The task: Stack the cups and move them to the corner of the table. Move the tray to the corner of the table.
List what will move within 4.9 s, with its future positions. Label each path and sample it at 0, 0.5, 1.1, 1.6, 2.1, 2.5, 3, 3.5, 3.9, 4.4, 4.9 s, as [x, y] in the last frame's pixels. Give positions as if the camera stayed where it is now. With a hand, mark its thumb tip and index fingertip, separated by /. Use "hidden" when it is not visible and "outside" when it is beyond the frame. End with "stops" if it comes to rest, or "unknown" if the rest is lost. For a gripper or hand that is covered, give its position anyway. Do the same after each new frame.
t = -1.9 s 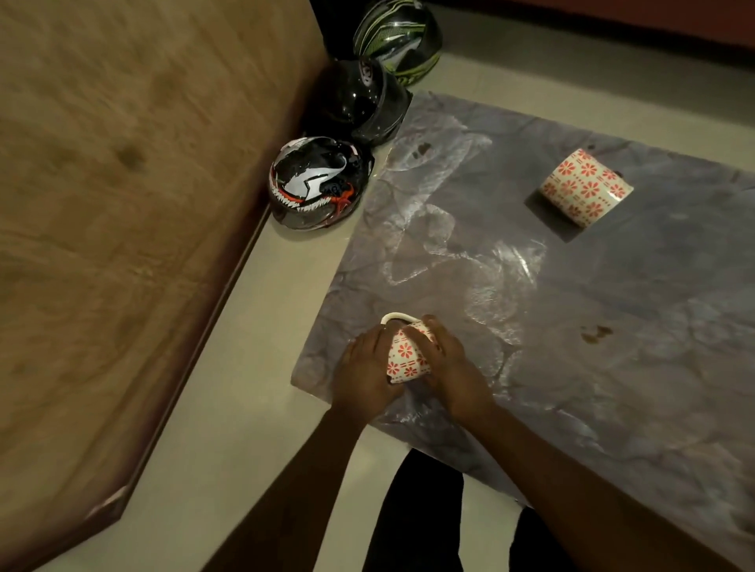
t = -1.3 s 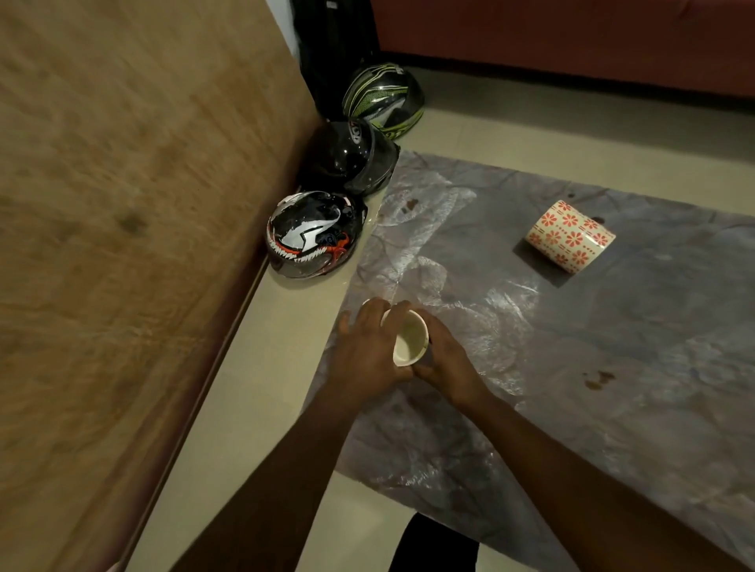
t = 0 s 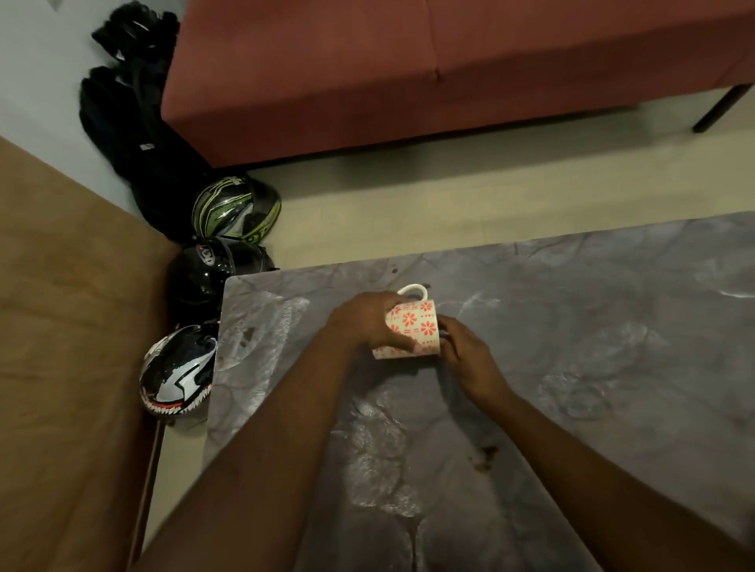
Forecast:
white mug with red flowers: hidden [210, 534] [210, 534] [240, 529] [255, 512] [241, 370] [260, 359] [256, 367] stops
white mug with red flowers: [409, 328] [383, 323] [258, 411] [253, 415] [256, 420] [256, 305] [262, 304] [275, 301] stops
left hand: [416, 348]/[408, 295] [401, 363]/[367, 303] [256, 463]/[242, 416] [292, 526]/[237, 457] [287, 522]/[246, 469] [257, 392]/[221, 339] [270, 381]/[236, 335] [477, 419]/[457, 363] outside outside outside
right hand: [438, 338]/[432, 319] [408, 323]/[415, 301] [264, 406]/[256, 383] [239, 445]/[226, 393] [244, 455]/[210, 425] [253, 320]/[212, 302] [251, 333]/[221, 297] [521, 413]/[523, 362] outside outside outside

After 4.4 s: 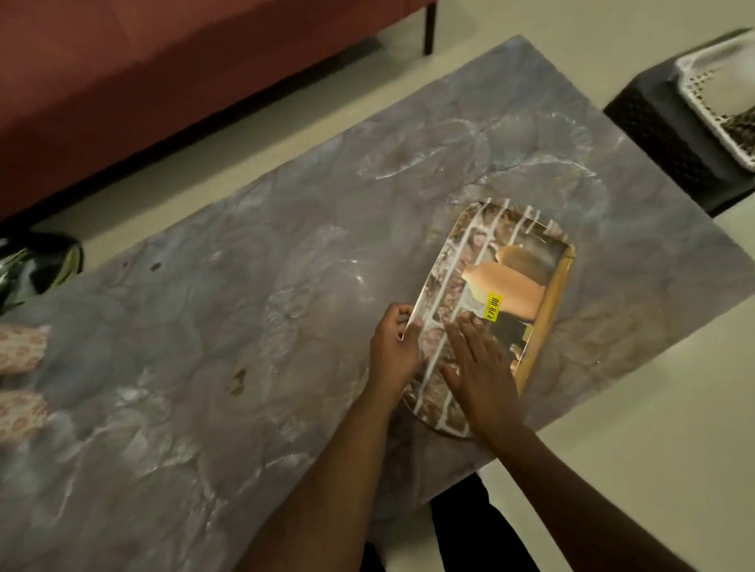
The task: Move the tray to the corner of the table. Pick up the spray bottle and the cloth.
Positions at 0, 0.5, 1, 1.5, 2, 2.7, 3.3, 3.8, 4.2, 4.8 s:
printed serving tray: [490, 316] [108, 544] outside outside hidden hidden hidden hidden hidden hidden
white spray bottle with blue nozzle: outside outside outside outside outside outside outside outside outside [607, 89]
checkered cloth: [743, 127] [743, 127] [743, 127] [743, 127] [743, 127] [743, 127] [743, 127] [747, 134] outside [676, 88]
left hand: [419, 322]/[417, 319] [107, 560]/[109, 545] outside outside unknown
right hand: [443, 369]/[451, 329] outside/[144, 537] outside outside unknown

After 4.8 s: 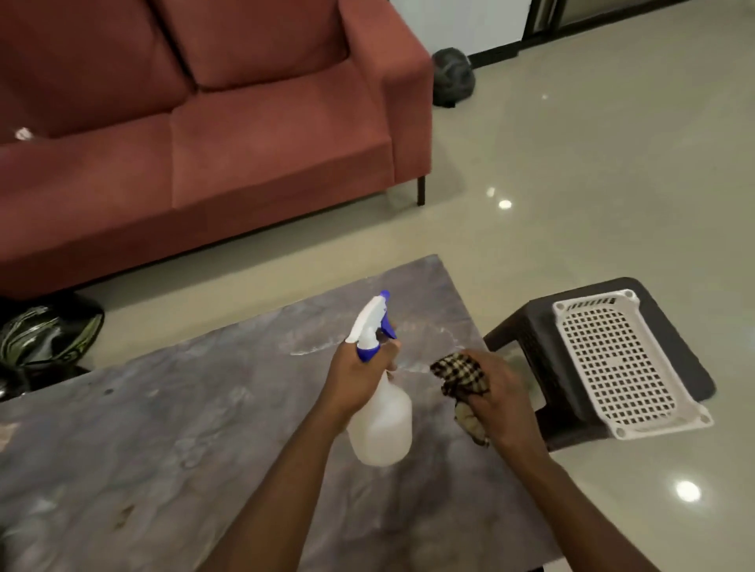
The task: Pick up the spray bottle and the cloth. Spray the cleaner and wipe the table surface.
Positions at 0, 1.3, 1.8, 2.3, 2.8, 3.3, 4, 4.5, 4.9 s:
white spray bottle with blue nozzle: [377, 399] [360, 330] [353, 337] [351, 344] [357, 391] [372, 472] [410, 570] [409, 555] [338, 510]
checkered cloth: [464, 387] [424, 292] [398, 285] [393, 312] [432, 329] [466, 370] [483, 510] [460, 534] [408, 514]
left hand: [393, 346]/[390, 329] [385, 279]/[382, 289] [382, 286]/[380, 297] [373, 299]/[372, 310] [381, 336]/[380, 344] [394, 409]/[391, 417] [442, 492]/[439, 486] [439, 482]/[436, 477] [361, 439]/[359, 434]
right hand: [453, 395]/[457, 356] [416, 302]/[420, 281] [391, 298]/[393, 278] [394, 321]/[388, 306] [432, 344]/[425, 319] [461, 382]/[467, 359] [492, 537]/[478, 500] [473, 561]/[456, 528] [424, 544]/[406, 507]

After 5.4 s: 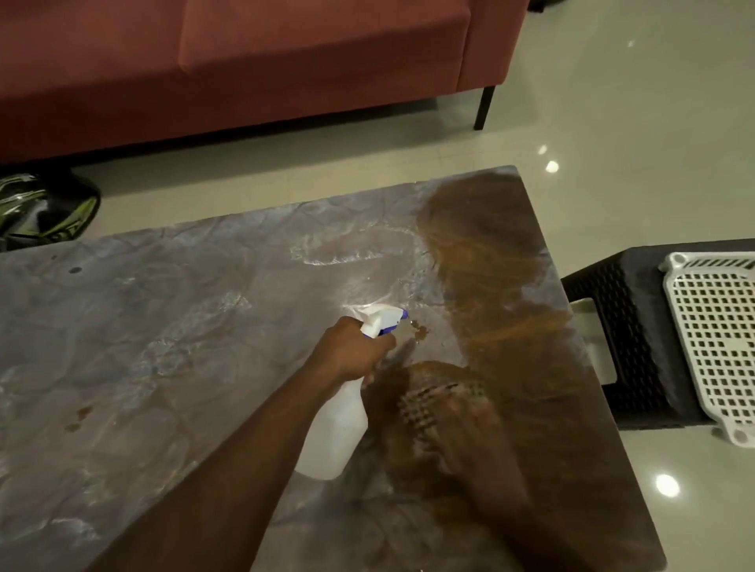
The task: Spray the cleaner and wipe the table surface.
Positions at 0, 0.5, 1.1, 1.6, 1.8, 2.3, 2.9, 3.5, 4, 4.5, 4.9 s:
white spray bottle with blue nozzle: [340, 407] [343, 333] [320, 288] [339, 275] [341, 271] [413, 230] [447, 241] [441, 302] [426, 370] [310, 420] [266, 437]
checkered cloth: [436, 413] [453, 331] [408, 214] [401, 190] [414, 220] [506, 203] [503, 227] [536, 325] [501, 404] [409, 316] [388, 327]
left hand: [391, 340]/[382, 356] [388, 276]/[382, 285] [363, 219]/[351, 230] [376, 206]/[365, 228] [383, 203]/[373, 225] [457, 171]/[445, 191] [499, 190]/[485, 200] [493, 251]/[477, 256] [480, 316]/[466, 315] [349, 340]/[344, 337] [292, 346]/[292, 330]
right hand: [442, 448]/[434, 405] [450, 352]/[453, 322] [398, 233]/[407, 210] [390, 215]/[396, 189] [418, 234]/[414, 216] [509, 214]/[513, 198] [507, 241]/[505, 218] [545, 350]/[540, 319] [503, 423]/[495, 397] [402, 333]/[408, 307] [386, 345]/[387, 317]

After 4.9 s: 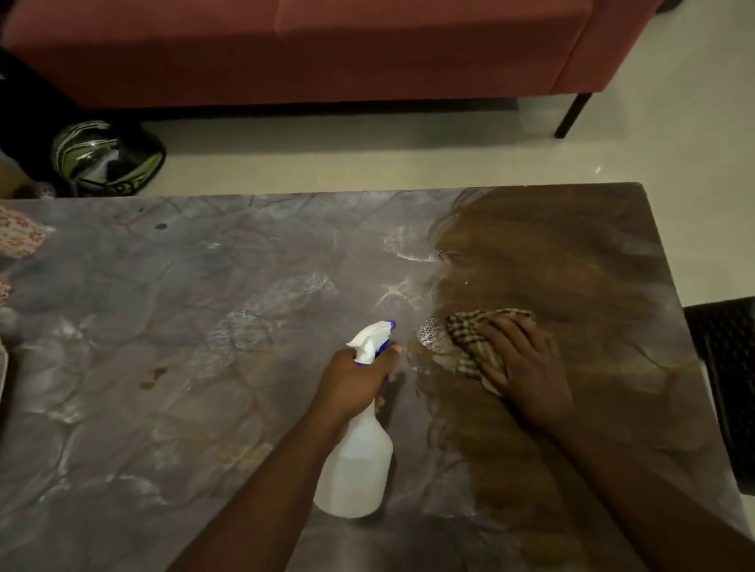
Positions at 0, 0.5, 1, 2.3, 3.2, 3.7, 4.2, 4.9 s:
white spray bottle with blue nozzle: [359, 439] [377, 362] [389, 300] [386, 465] [378, 549] outside outside outside
checkered cloth: [484, 340] [477, 274] [512, 261] [424, 245] [393, 336] [460, 444] [480, 520] [374, 556]
left hand: [393, 346]/[392, 328] [400, 280]/[394, 284] [416, 222]/[403, 239] [408, 372]/[397, 357] [395, 451]/[391, 427] [417, 511]/[412, 489] [418, 564]/[408, 540] outside/[331, 563]
right hand: [481, 359]/[483, 329] [475, 288]/[475, 263] [503, 271]/[510, 255] [414, 249]/[417, 223] [391, 351]/[386, 318] [462, 457]/[449, 419] [475, 536]/[477, 489] outside/[357, 537]

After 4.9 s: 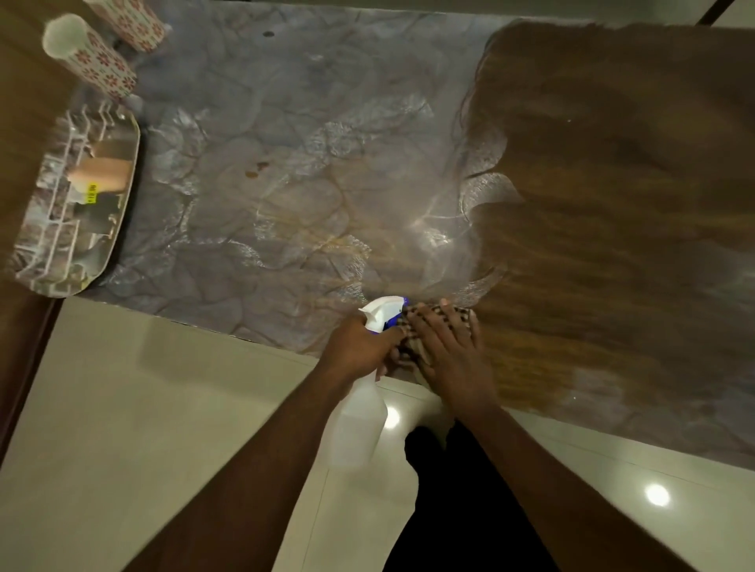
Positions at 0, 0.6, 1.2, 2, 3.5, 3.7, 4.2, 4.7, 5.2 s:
white spray bottle with blue nozzle: [360, 401] [332, 347] [332, 253] [354, 133] [281, 99] [271, 96] [266, 136] [267, 182] [249, 233]
checkered cloth: [431, 333] [441, 276] [412, 199] [427, 116] [393, 71] [409, 16] [364, 51] [346, 117] [320, 212]
left hand: [399, 329]/[399, 320] [371, 278]/[376, 274] [377, 195]/[381, 169] [394, 88]/[388, 94] [323, 46]/[311, 54] [311, 42]/[302, 49] [306, 80]/[303, 85] [311, 129]/[314, 138] [292, 181]/[292, 180]
right hand: [419, 355]/[419, 316] [432, 290]/[442, 257] [399, 214]/[413, 188] [409, 137]/[422, 106] [387, 73]/[385, 53] [398, 17]/outside [351, 64]/[364, 37] [346, 122]/[355, 99] [315, 223]/[314, 191]

